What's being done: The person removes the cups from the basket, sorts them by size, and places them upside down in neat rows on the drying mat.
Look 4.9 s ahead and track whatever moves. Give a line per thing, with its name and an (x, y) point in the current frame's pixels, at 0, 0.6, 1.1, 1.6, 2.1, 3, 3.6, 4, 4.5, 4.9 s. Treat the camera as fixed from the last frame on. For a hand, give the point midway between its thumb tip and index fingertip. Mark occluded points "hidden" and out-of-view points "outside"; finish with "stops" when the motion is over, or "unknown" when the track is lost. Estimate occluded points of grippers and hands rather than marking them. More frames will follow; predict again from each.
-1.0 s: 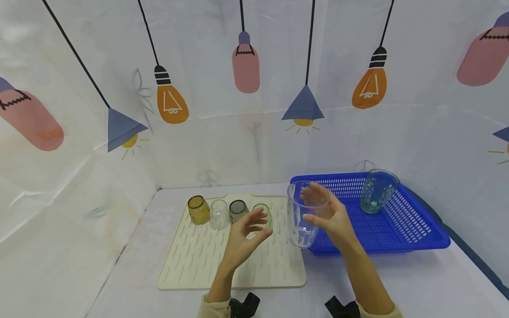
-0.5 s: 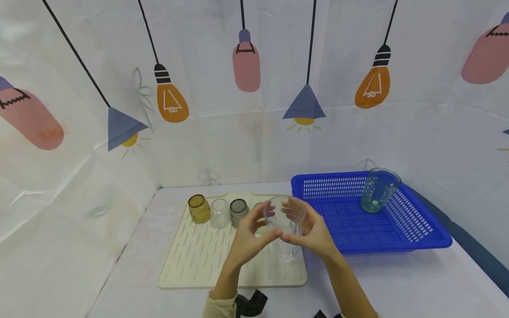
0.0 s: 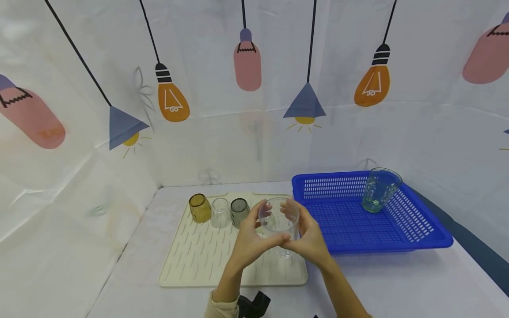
tall clear glass: (281, 226) (277, 227) (272, 227) (274, 222) (280, 222) (292, 218) (285, 217) (281, 214) (262, 212) (248, 211)
left hand: (278, 219) (277, 225) (267, 223) (254, 220) (256, 221) (227, 246) (172, 260) (154, 264) (163, 266) (162, 266)
right hand: (283, 222) (278, 227) (279, 231) (298, 224) (295, 220) (309, 215) (304, 213) (298, 210) (278, 206) (261, 203)

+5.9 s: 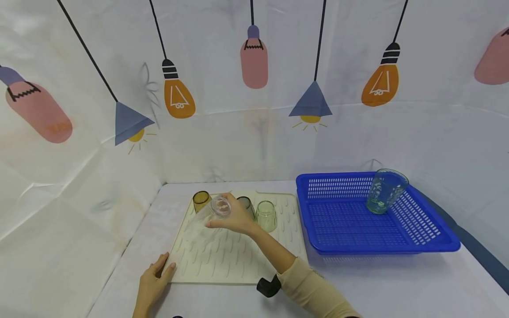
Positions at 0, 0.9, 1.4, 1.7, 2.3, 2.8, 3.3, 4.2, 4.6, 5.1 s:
tall clear glass: (208, 218) (194, 234) (188, 235) stops
right hand: (211, 211) (189, 223) (178, 225) (178, 227) (181, 232) (197, 232) (220, 227) (289, 211) (315, 206) (345, 200)

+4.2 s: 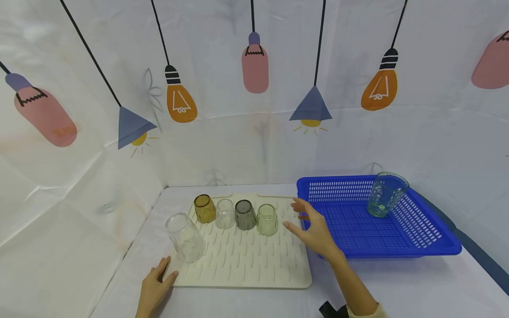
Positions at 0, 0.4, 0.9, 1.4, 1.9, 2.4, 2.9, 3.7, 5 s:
tall green glass: (387, 195) (387, 195) (387, 195) (387, 195) (387, 195) (387, 195) (387, 195) (386, 194) (367, 200)
right hand: (290, 214) (315, 209) (345, 203) (365, 198) (380, 189) (391, 182) (394, 183) (400, 184) (379, 191)

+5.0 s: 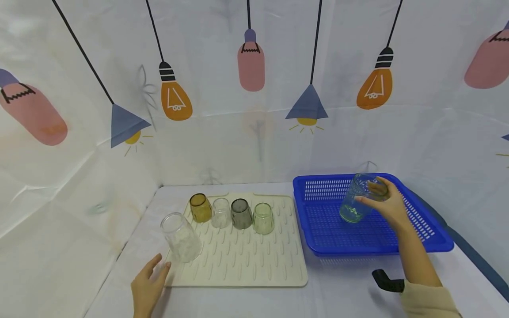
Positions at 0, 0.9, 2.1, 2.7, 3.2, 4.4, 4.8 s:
tall green glass: (363, 198) (350, 202) (311, 221) (291, 229) (280, 230) (261, 224) (261, 222)
left hand: (161, 263) (201, 245) (260, 234) (274, 228) (278, 223) (253, 219) (245, 217)
right hand: (375, 189) (357, 190) (314, 211) (293, 220) (282, 225) (287, 231) (285, 233)

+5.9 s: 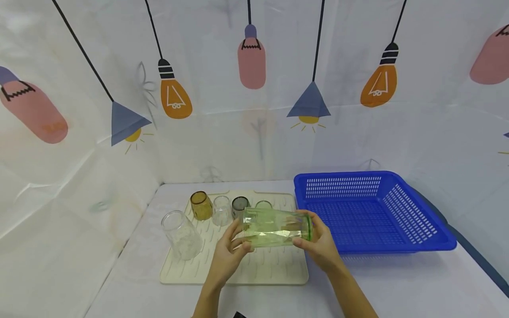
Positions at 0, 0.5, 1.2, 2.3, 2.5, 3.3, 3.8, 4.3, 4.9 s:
tall green glass: (276, 227) (275, 227) (285, 242) (254, 229) (247, 229) (226, 233) (218, 234) (214, 234) (211, 235)
left hand: (245, 231) (220, 253) (178, 270) (164, 273) stops
right hand: (296, 230) (296, 226) (286, 226) (252, 212) (243, 214) (221, 220) (211, 224) (207, 224) (204, 226)

